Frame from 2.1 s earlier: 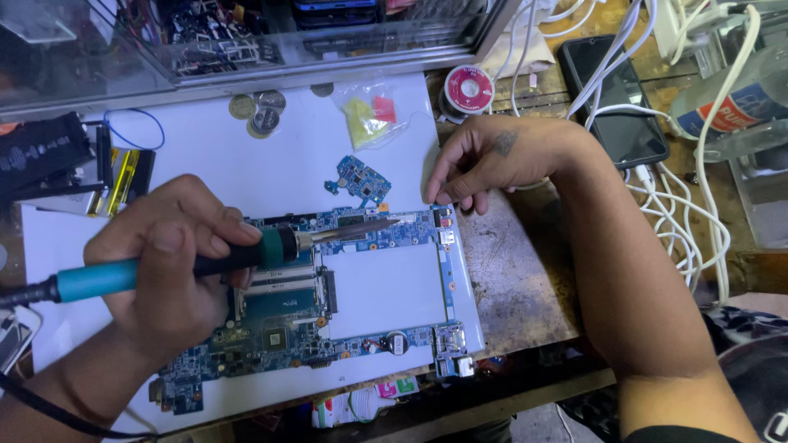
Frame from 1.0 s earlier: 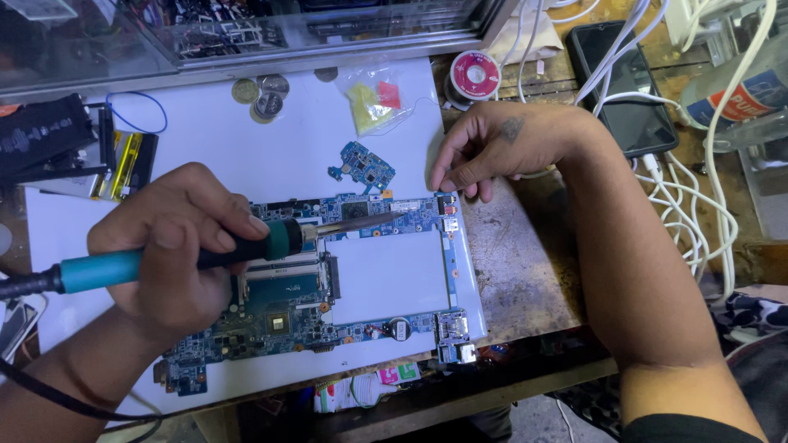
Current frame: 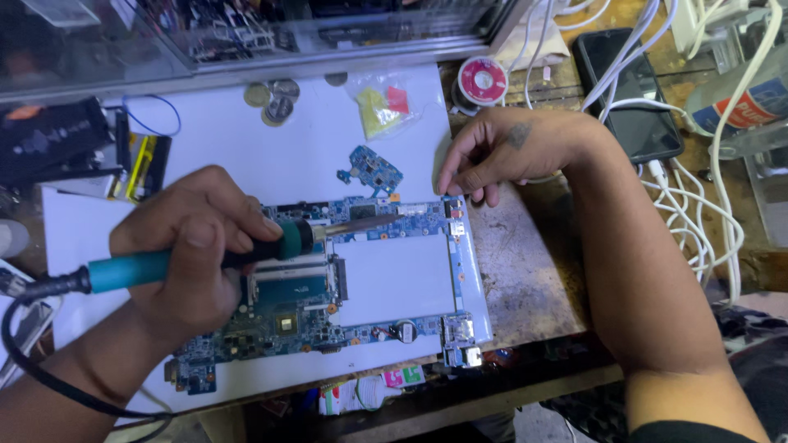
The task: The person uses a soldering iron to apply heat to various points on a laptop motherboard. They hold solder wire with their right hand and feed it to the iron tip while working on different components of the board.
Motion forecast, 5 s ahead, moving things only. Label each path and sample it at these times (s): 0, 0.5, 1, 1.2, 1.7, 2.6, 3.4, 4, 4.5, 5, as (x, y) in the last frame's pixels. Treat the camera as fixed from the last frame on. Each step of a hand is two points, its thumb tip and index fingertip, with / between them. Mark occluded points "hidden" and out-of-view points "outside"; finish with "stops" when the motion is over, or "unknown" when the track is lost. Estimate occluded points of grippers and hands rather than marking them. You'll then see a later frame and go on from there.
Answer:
teal and black soldering iron: (241, 253) (247, 253) (246, 254) (250, 252) (246, 256) (210, 229) (199, 210) (192, 211) (220, 239) (270, 313)
left hand: (199, 222)/(234, 241) (209, 228)/(235, 250) (202, 233)/(235, 250) (212, 230)/(239, 252) (206, 234)/(234, 251) (142, 188)/(193, 220) (125, 159)/(183, 195) (118, 161)/(176, 199) (166, 184)/(207, 226) (252, 274)/(267, 307)
right hand: (457, 188)/(442, 191) (457, 190)/(442, 191) (458, 188)/(441, 189) (456, 190)/(441, 191) (456, 189)/(442, 191) (460, 193)/(444, 193) (449, 247)/(464, 191) (440, 255)/(452, 201) (438, 243)/(446, 187) (420, 155)/(448, 165)

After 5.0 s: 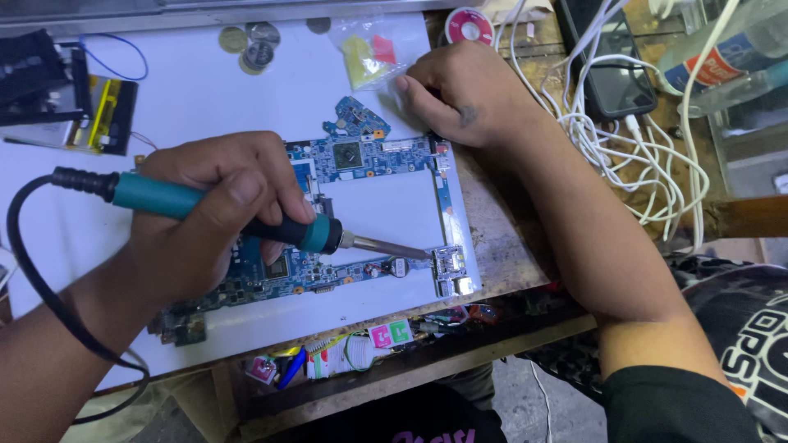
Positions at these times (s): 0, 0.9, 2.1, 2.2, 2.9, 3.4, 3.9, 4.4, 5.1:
teal and black soldering iron: (265, 223) (278, 223) (235, 183) (237, 185) (236, 186) (239, 186) (238, 184) (240, 185) (245, 184)
left hand: (248, 174)/(260, 222) (271, 174)/(289, 220) (206, 159)/(225, 188) (212, 163)/(231, 193) (215, 159)/(230, 188) (223, 163)/(235, 187) (222, 160)/(234, 188) (226, 165)/(241, 189) (227, 166)/(244, 186)

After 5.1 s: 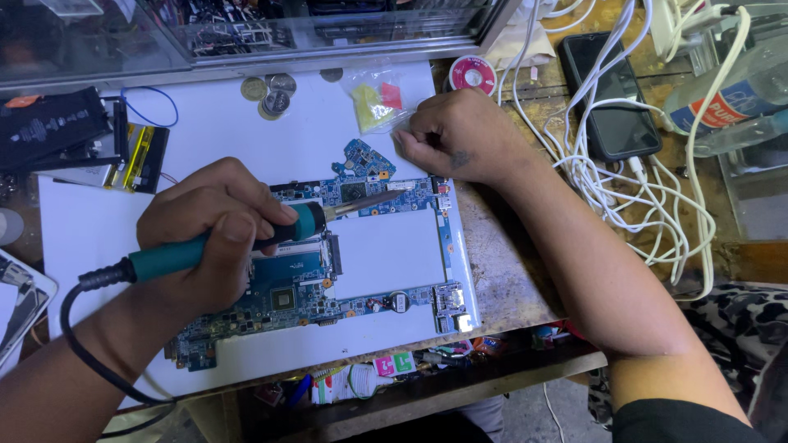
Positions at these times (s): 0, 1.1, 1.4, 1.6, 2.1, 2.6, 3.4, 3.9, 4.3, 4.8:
teal and black soldering iron: (260, 234) (265, 234) (249, 229) (251, 230) (249, 234) (222, 216) (239, 222) (237, 223) (247, 223) (196, 195)
left hand: (245, 221)/(259, 233) (253, 218)/(264, 234) (228, 205)/(243, 224) (231, 205)/(245, 223) (233, 209)/(243, 230) (182, 179)/(220, 206) (213, 188)/(234, 217) (212, 189)/(232, 217) (223, 198)/(238, 219) (135, 143)/(182, 181)

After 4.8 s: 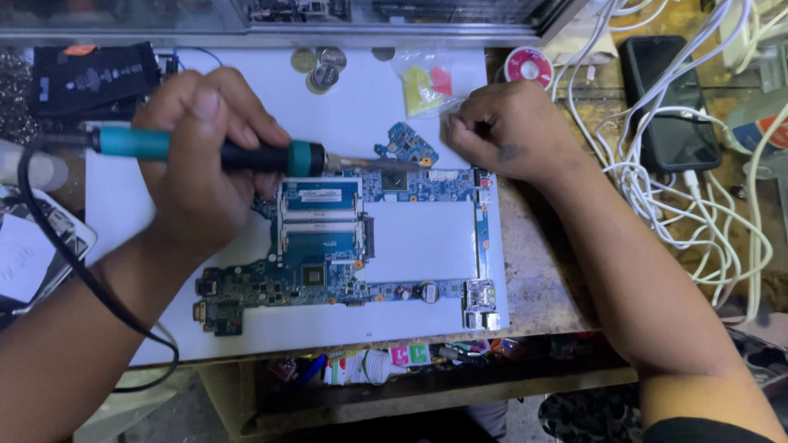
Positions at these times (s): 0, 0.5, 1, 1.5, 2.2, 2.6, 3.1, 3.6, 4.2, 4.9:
teal and black soldering iron: (250, 156) (266, 152) (295, 179) (302, 199) (293, 201) (291, 196) (291, 196) (276, 172) (278, 174) (280, 177)
left hand: (200, 95)/(236, 141) (209, 85)/(246, 137) (271, 126)/(310, 166) (287, 173)/(298, 200) (283, 176)/(291, 203) (278, 163)/(284, 195) (278, 163)/(287, 195) (243, 116)/(276, 170) (246, 115)/(276, 163) (248, 120)/(284, 169)

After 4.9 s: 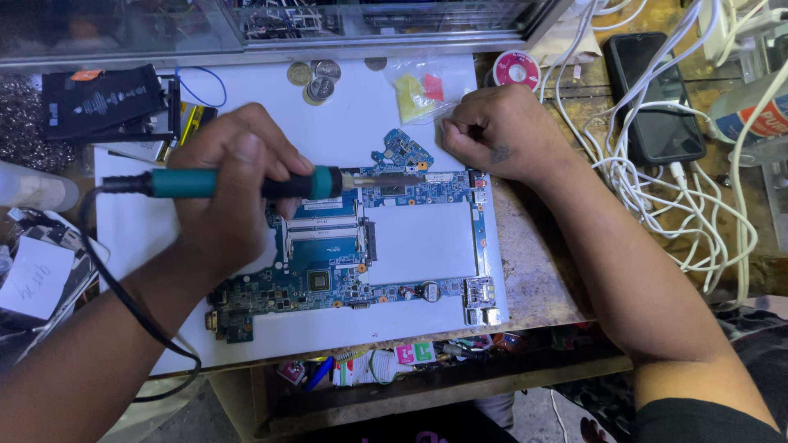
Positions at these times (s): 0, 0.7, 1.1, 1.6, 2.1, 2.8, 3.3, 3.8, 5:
teal and black soldering iron: (276, 185) (193, 160) (182, 153) (192, 159) (193, 165) (192, 152) (203, 160) (212, 161) (196, 122)
left hand: (243, 131)/(280, 177) (117, 74)/(184, 151) (91, 71)/(168, 150) (104, 81)/(173, 159) (106, 81)/(177, 165) (120, 76)/(171, 148) (134, 74)/(190, 151) (150, 82)/(197, 152) (126, 43)/(172, 100)
right hand: (445, 132)/(461, 134) (447, 131)/(465, 132) (448, 131)/(464, 133) (447, 131)/(462, 130) (445, 126)/(467, 132) (445, 122)/(467, 130) (446, 123)/(470, 131) (447, 125)/(471, 132) (456, 119)/(478, 130)

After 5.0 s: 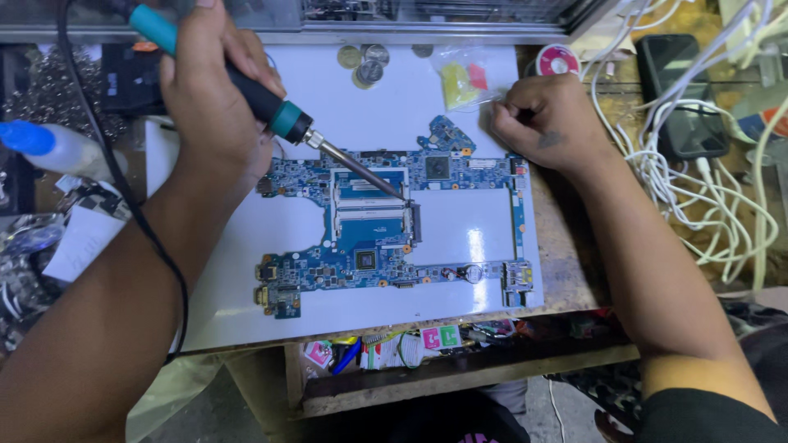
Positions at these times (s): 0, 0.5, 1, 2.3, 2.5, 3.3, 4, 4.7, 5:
teal and black soldering iron: (255, 95) (257, 89) (240, 88) (268, 90) (268, 96) (283, 131) (289, 138) stops
left hand: (202, 9)/(235, 71) (199, 8)/(236, 61) (180, 12)/(217, 57) (212, 38)/(274, 72) (203, 40)/(265, 75) (232, 44)/(266, 116) (250, 52)/(274, 118) stops
right hand: (496, 112)/(516, 124) (517, 82)/(520, 123) (513, 89)/(514, 123) (496, 102)/(507, 104) (492, 118)/(509, 120) (484, 151)/(514, 135) (484, 163)/(515, 135) stops

